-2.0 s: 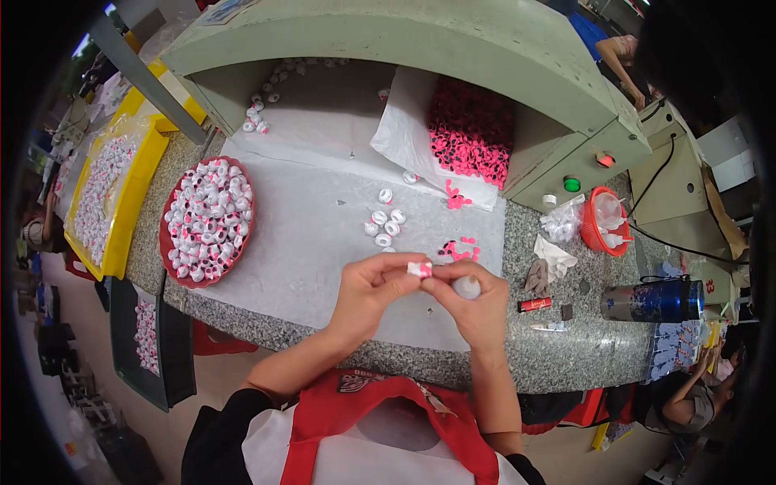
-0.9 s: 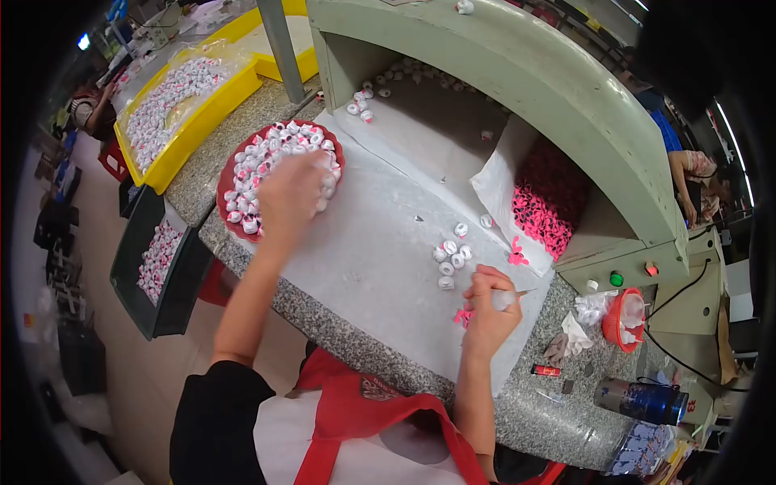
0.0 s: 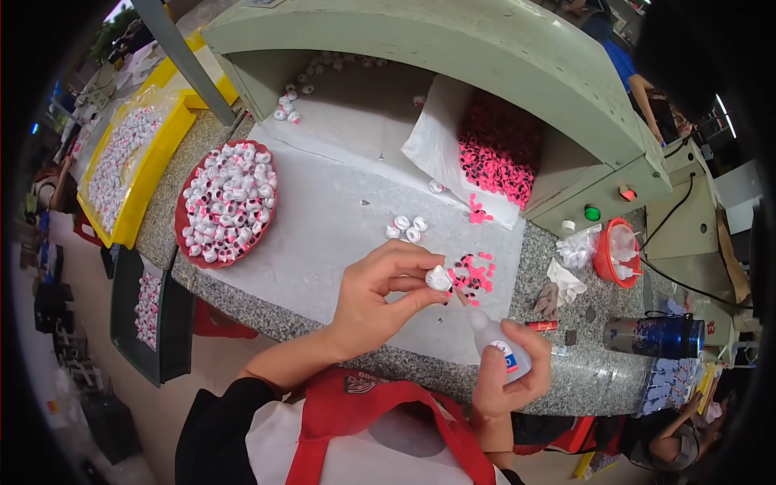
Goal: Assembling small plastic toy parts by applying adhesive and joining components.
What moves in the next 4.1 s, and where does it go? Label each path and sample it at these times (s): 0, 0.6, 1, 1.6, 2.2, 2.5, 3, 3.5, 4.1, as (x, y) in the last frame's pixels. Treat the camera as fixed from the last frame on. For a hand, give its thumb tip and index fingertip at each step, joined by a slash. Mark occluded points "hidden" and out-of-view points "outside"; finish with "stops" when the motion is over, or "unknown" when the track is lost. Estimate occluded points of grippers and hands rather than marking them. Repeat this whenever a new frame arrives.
clear glue bottle: (500, 348) (484, 359) (489, 360) (490, 359) (508, 258) (494, 257) (485, 310) (479, 326) (479, 314)
white plastic toy head: (439, 279) (430, 281) (428, 277) (425, 275) (419, 273) (422, 275) (430, 292) (433, 300) (437, 288)
left hand: (435, 295)/(440, 260) (425, 294)/(426, 263) (423, 292)/(422, 259) (419, 296)/(418, 259) (416, 290)/(417, 259) (415, 290)/(419, 255) (421, 303)/(431, 273) (424, 306)/(436, 286) (429, 299)/(436, 276)
right hand: (491, 347)/(509, 323) (471, 349)/(490, 333) (474, 351)/(492, 336) (478, 350)/(495, 334) (496, 262)/(503, 252) (490, 262)/(497, 256) (445, 308)/(453, 302) (441, 312)/(451, 298) (444, 303)/(452, 291)

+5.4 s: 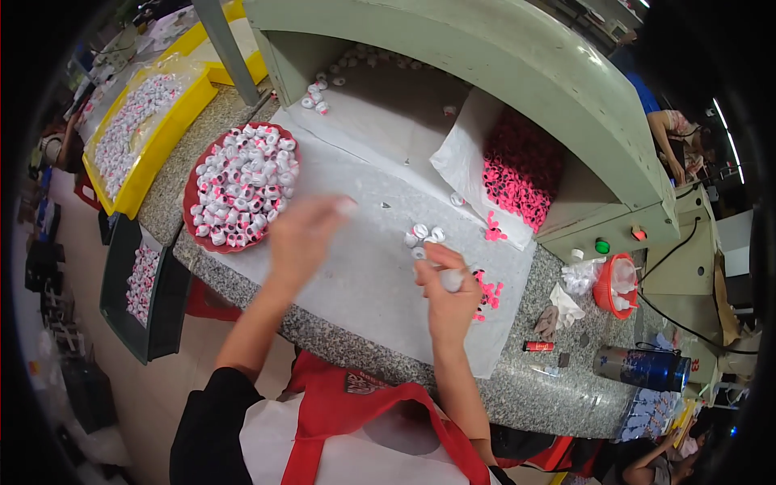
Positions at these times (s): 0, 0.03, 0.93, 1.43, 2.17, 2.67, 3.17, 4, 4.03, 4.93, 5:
clear glue bottle: (451, 280) (463, 276) (527, 310) (504, 357) (487, 361) (494, 361) (495, 364) (509, 259) (509, 262) stops
white plastic toy head: (346, 206) (306, 183) hidden hidden hidden hidden hidden hidden hidden hidden hidden
white plastic toy head: (438, 233) (438, 233) (457, 259) (442, 278) (438, 282) (439, 282) (436, 282) (427, 270) (428, 270) (424, 277) (425, 279)
left hand: (338, 216)/(338, 198) (308, 200)/(307, 182) (446, 258)/(471, 241) (442, 292)/(446, 255) (431, 294)/(441, 264) (432, 297)/(438, 262) (431, 300)/(435, 263) (432, 284)/(436, 254) (434, 283)/(438, 253) (424, 291)/(430, 260) unknown
right hand: (421, 263)/(430, 250) (432, 263)/(441, 250) (509, 307)/(536, 281) (492, 354)/(511, 331) (469, 351)/(489, 334) (479, 354)/(492, 338) (479, 357)/(494, 340) (500, 261)/(509, 256) (500, 263)/(509, 258) (500, 267)/(507, 261) (496, 269)/(505, 263)

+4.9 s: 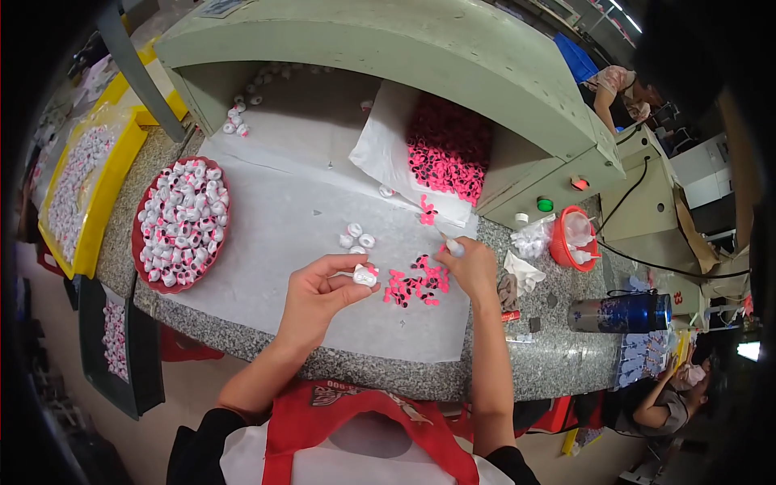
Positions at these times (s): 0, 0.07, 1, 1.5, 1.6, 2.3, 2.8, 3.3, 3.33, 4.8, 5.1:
clear glue bottle: (455, 247) (453, 246) (438, 323) (428, 291) (430, 304) (410, 300) (408, 301) (445, 271) (449, 272) (409, 318) (413, 307)
white plastic toy head: (365, 275) (366, 277) (391, 302) (384, 272) (393, 280) (362, 292) (362, 288) (165, 203) (168, 203) (357, 302) (355, 308)
pink and black plastic piece: hidden hidden (400, 304) (388, 270) (399, 282) hidden hidden hidden hidden (364, 297) (362, 303)
right hand: (448, 250)/(456, 243) (446, 253)/(453, 245) (400, 314)/(407, 297) (397, 288)/(406, 268) (397, 291)/(408, 270) (373, 298)/(376, 292) (369, 292)/(378, 287) (411, 261)/(414, 260) (415, 263)/(418, 262) (365, 316)/(375, 298) (371, 305)/(367, 294)

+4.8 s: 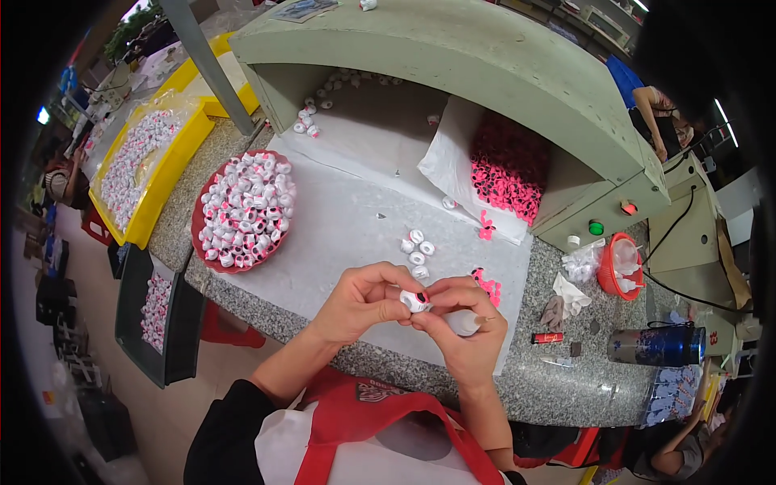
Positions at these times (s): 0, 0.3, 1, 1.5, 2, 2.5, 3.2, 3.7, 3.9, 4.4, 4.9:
clear glue bottle: (462, 321) (467, 311) (507, 315) (515, 308) (495, 353) (492, 354) (497, 356) (496, 354) (528, 308) (490, 268) (500, 328)
white plastic toy head: (416, 236) (416, 236) (427, 247) (439, 259) (442, 276) (438, 279) (439, 282) (436, 279) (427, 271) (420, 275) (433, 285)
left hand: (406, 311)/(415, 288) (407, 314)/(413, 294) (415, 240)/(427, 225) (429, 260)/(443, 240) (435, 292)/(439, 258) (430, 290)/(437, 262) (431, 299)/(434, 262) (428, 294)/(432, 261) (422, 289)/(426, 255) (416, 290)/(420, 259) (427, 301)/(434, 270)
right hand: (420, 316)/(432, 299) (428, 305)/(426, 295) (478, 301)/(481, 291) (498, 309)/(512, 286) (475, 339)/(497, 323) (471, 341)/(490, 326) (479, 344)/(497, 329) (480, 345)/(491, 329) (515, 307)/(519, 300) (476, 276)/(490, 272) (469, 305)/(471, 299)

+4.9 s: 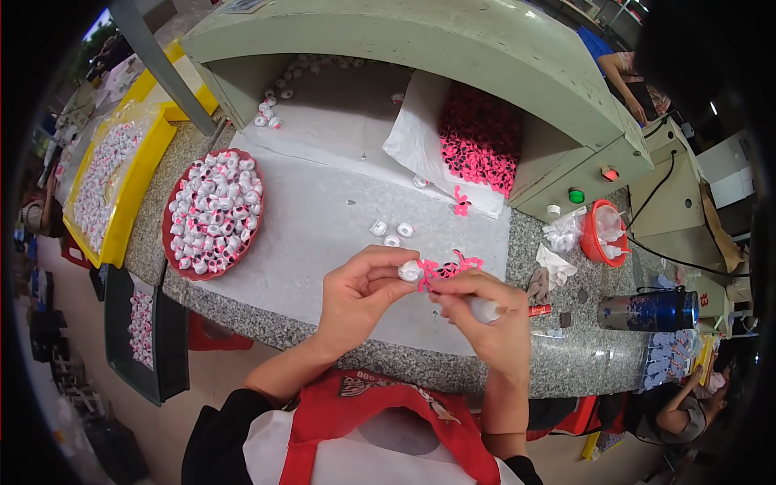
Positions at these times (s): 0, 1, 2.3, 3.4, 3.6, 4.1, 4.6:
clear glue bottle: (485, 309) (478, 310) (425, 255) (489, 313) (492, 341) (484, 337) (485, 338)
white plastic toy head: (410, 270) (425, 287) (278, 202) hidden hidden hidden hidden
white plastic toy head: (378, 227) (378, 227) (378, 227) (421, 270) stops
left hand: (406, 287)/(409, 254) (419, 297)/(429, 274) (280, 219)/(277, 207) (414, 285)/(412, 255) (412, 284)/(414, 249) stops
right hand: (450, 288)/(451, 281) (434, 304)/(444, 286) (388, 246)/(392, 234) (464, 322)/(492, 281) (474, 333)/(494, 309) (457, 326)/(482, 306) (458, 327)/(483, 308)

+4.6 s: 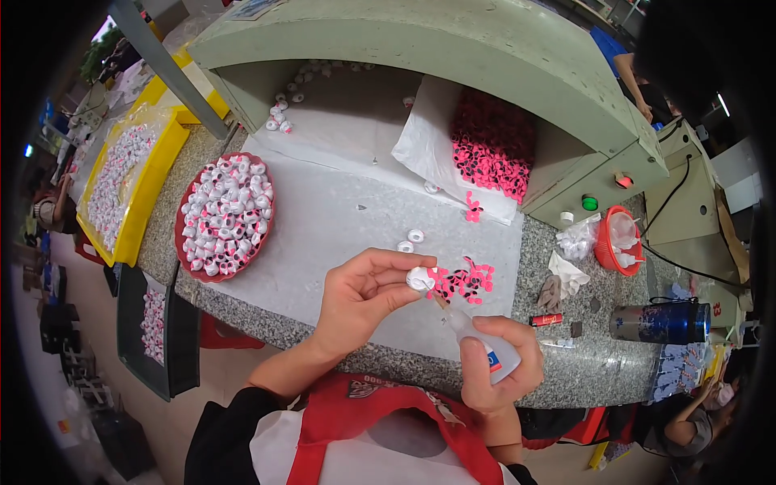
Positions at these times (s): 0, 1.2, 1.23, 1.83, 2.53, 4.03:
clear glue bottle: (487, 350) (495, 352) (492, 350) (499, 331) (493, 258) (479, 306)
white plastic toy head: (420, 279) (413, 277) (414, 277) (415, 272) (402, 275) (423, 290)
left hand: (413, 292)/(417, 262) (407, 293)/(411, 260) (406, 293)/(411, 260) (406, 283)/(412, 251) (398, 285)/(402, 255) (414, 304)/(425, 274)
right hand: (461, 338)/(486, 320) (481, 345)/(491, 326) (479, 345)/(489, 326) (480, 330)/(487, 309) (475, 267)/(484, 258) (431, 302)/(444, 292)

